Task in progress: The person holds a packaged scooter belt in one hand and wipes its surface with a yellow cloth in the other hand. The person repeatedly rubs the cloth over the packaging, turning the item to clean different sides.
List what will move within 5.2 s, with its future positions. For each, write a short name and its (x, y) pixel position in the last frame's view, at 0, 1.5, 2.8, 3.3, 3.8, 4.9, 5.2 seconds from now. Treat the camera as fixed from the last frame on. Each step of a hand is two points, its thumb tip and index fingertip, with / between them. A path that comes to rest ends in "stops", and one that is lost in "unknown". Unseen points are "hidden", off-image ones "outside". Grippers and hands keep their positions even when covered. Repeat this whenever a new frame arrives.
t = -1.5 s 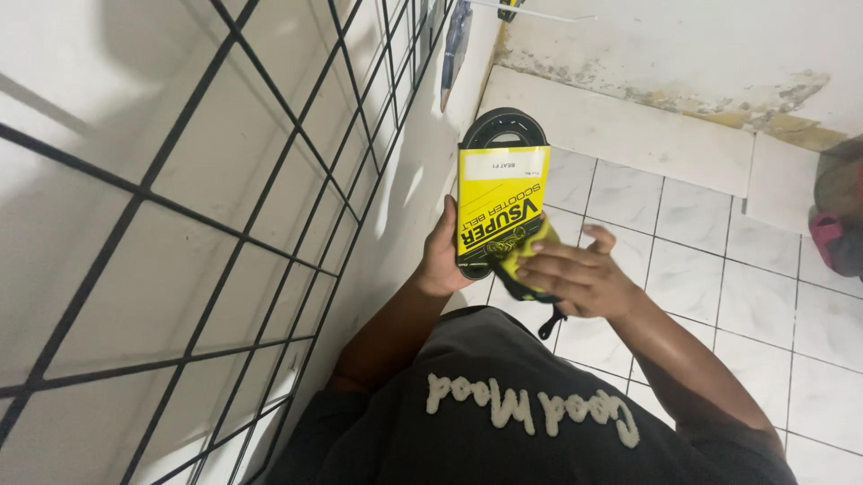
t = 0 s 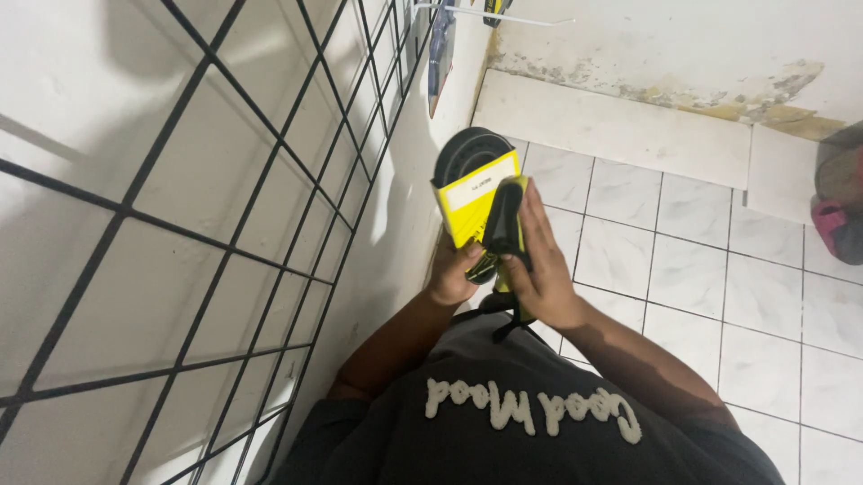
black scooter belt in yellow sleeve: (480, 205) (461, 176) (523, 153) (500, 145) (508, 155) (500, 157) (488, 187)
yellow cloth with dark trim: (510, 242) (507, 260) (526, 209) (504, 213) (497, 177) (494, 213) (503, 186)
left hand: (483, 248)/(476, 203) (450, 209)/(413, 169) (462, 173)/(507, 152) (447, 165)/(492, 152) (428, 156)/(478, 149) (445, 176)/(488, 173) (458, 183)/(490, 178)
right hand: (505, 251)/(520, 195) (514, 263)/(510, 227) (492, 247)/(493, 198) (488, 232)/(498, 172) (451, 197)/(462, 134) (452, 231)/(453, 179) (468, 188)/(493, 126)

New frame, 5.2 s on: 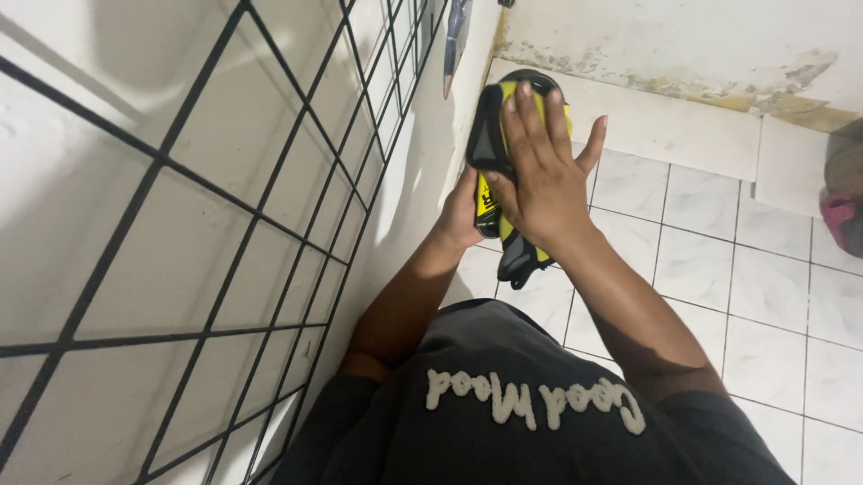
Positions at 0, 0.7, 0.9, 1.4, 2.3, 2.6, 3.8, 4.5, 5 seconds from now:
black scooter belt in yellow sleeve: (502, 168) (515, 159) (536, 165) (557, 182) (526, 197) (542, 192) (534, 193) (532, 190) (539, 194)
yellow cloth with dark trim: (519, 164) (518, 240) (530, 237) (582, 203) (581, 199) (564, 206) (583, 195) (576, 200) (582, 202)
left hand: (472, 164)/(504, 158) (457, 175)/(493, 155) (513, 187)/(492, 126) (549, 204)/(550, 153) (513, 207)/(537, 169) (519, 212)/(541, 193) (521, 206)/(542, 186) (518, 206)/(535, 178) (515, 211)/(534, 185)
right hand: (484, 167)/(511, 103) (527, 205)/(544, 160) (549, 199)/(554, 166) (617, 150)/(608, 114) (578, 193)/(571, 165) (599, 212)/(606, 177) (580, 187)/(583, 171) (579, 217)/(592, 139) (604, 188)/(599, 173)

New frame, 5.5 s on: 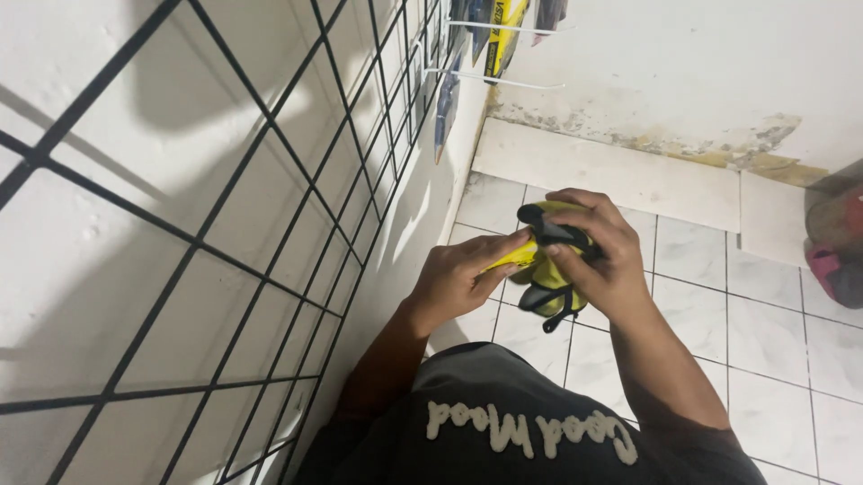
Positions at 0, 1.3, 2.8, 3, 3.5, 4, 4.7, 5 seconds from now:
black scooter belt in yellow sleeve: (514, 256) (519, 247) (518, 247) (518, 246) (518, 246) (528, 250) (512, 235) (511, 236)
yellow cloth with dark trim: (556, 260) (554, 272) (569, 239) (566, 239) (561, 252) (596, 242) (565, 231) (573, 243)
left hand: (508, 264)/(524, 233) (498, 264)/(487, 218) (501, 265)/(489, 213) (505, 266)/(486, 209) (504, 266)/(482, 209) (510, 271)/(491, 215) (503, 257)/(482, 211) (503, 256)/(481, 208)
right hand: (546, 244)/(548, 219) (584, 214)/(573, 216) (568, 219)/(568, 202) (570, 223)/(571, 198) (566, 235)/(571, 210) (625, 196)/(619, 199) (563, 204)/(554, 197) (573, 224)/(563, 212)

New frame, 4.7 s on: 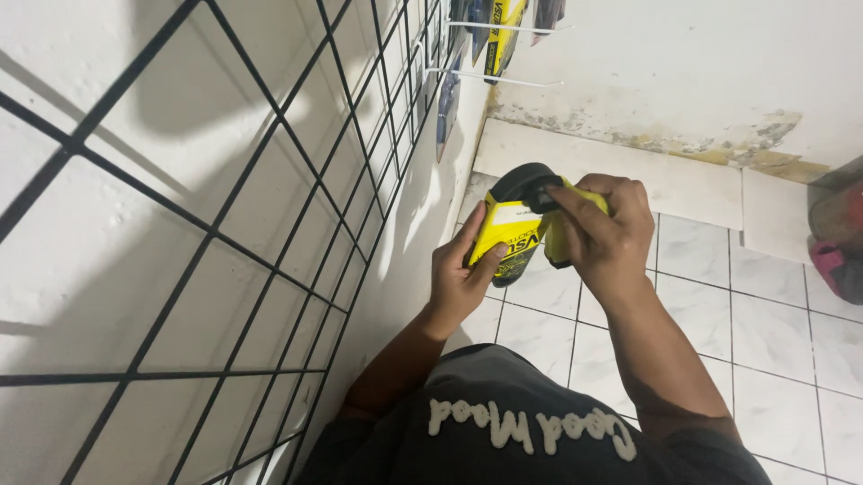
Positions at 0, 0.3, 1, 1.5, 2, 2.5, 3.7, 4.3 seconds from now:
yellow cloth with dark trim: (564, 222) (571, 234) (579, 239) (562, 236) (573, 247) (548, 270) (560, 234) (558, 263)
left hand: (502, 250)/(481, 205) (503, 249)/(481, 201) (502, 249)/(479, 201) (507, 253)/(489, 208) (488, 248)/(456, 194) (511, 249)/(475, 199) (509, 294)/(519, 229) (508, 284)/(508, 227)
right hand: (561, 195)/(552, 189) (571, 216)/(561, 204) (579, 207)/(568, 199) (557, 202)/(553, 194) (594, 197)/(584, 191) (529, 235)/(544, 215) (555, 203)/(543, 196) (557, 216)/(566, 212)

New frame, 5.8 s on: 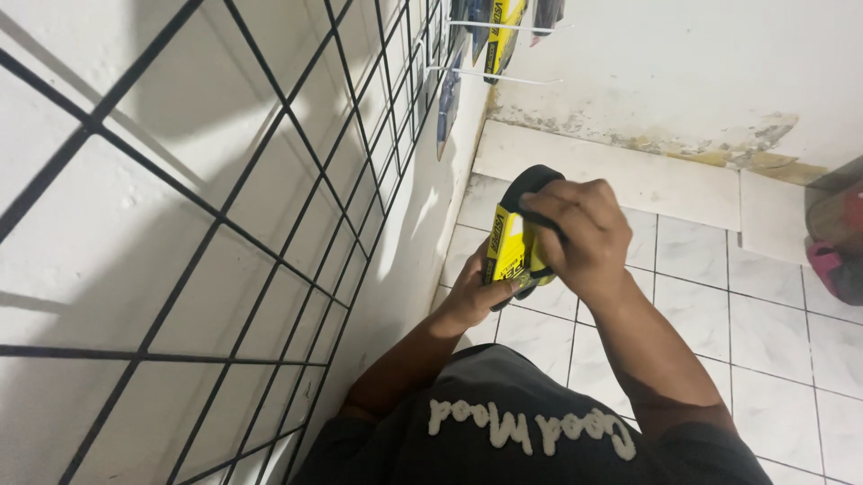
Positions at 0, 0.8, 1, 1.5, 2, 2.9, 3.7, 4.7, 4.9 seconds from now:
black scooter belt in yellow sleeve: (512, 240) (515, 223) (512, 239) (499, 218) (508, 234) (501, 218) (503, 224) (507, 226) (514, 243)
yellow cloth with dark trim: (542, 242) (529, 234) (535, 215) (494, 283) (521, 216) (534, 267) (519, 251) (507, 272) (539, 225)
left hand: (517, 290)/(521, 245) (465, 243)/(504, 224) (472, 242)/(510, 226) (456, 226)/(499, 212) (463, 240)/(505, 227) (448, 217)/(506, 207) (452, 237)/(495, 226) (444, 227)/(502, 226) (455, 235)/(513, 234)
right hand: (535, 211)/(528, 200) (509, 260)/(486, 242) (524, 226)/(501, 208) (498, 317)/(469, 301) (511, 224)/(487, 204) (522, 292)/(501, 277) (510, 263)/(494, 238) (506, 284)/(477, 277) (532, 230)/(500, 210)

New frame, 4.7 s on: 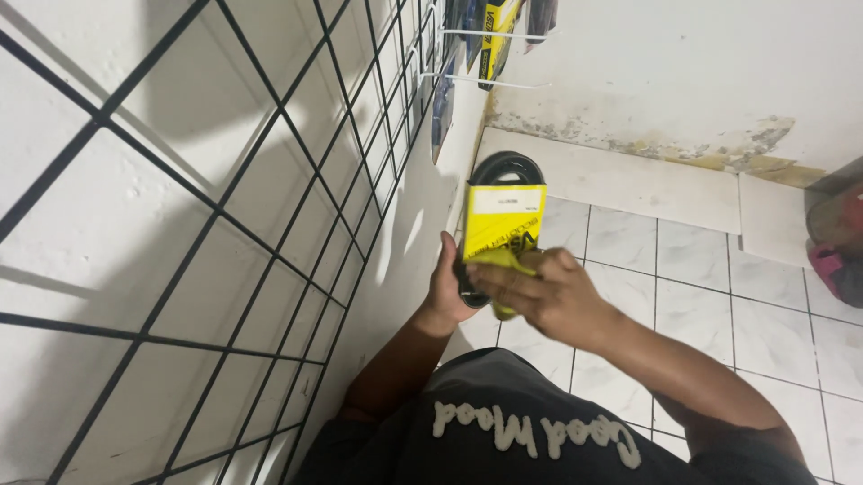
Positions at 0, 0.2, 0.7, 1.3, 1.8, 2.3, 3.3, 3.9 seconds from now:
black scooter belt in yellow sleeve: (502, 228) (509, 245) (498, 221) (496, 173) (492, 156) (498, 164) (487, 190) (548, 199)
yellow cloth with dark trim: (502, 272) (531, 225) (500, 254) (539, 249) (530, 218) (526, 208) (520, 256) (569, 262)
left hand: (441, 229)/(497, 227) (451, 238)/(509, 236) (437, 235)/(490, 224) (472, 213)/(485, 180) (474, 194)/(479, 153) (482, 192)/(481, 151) (498, 192)/(482, 191) (512, 267)/(514, 259)
right hand: (501, 284)/(472, 277) (525, 230)/(494, 210) (504, 273)/(478, 267) (530, 229)/(510, 214) (535, 231)/(512, 224) (527, 172)/(546, 128) (513, 249)/(521, 231) (602, 210)/(611, 195)

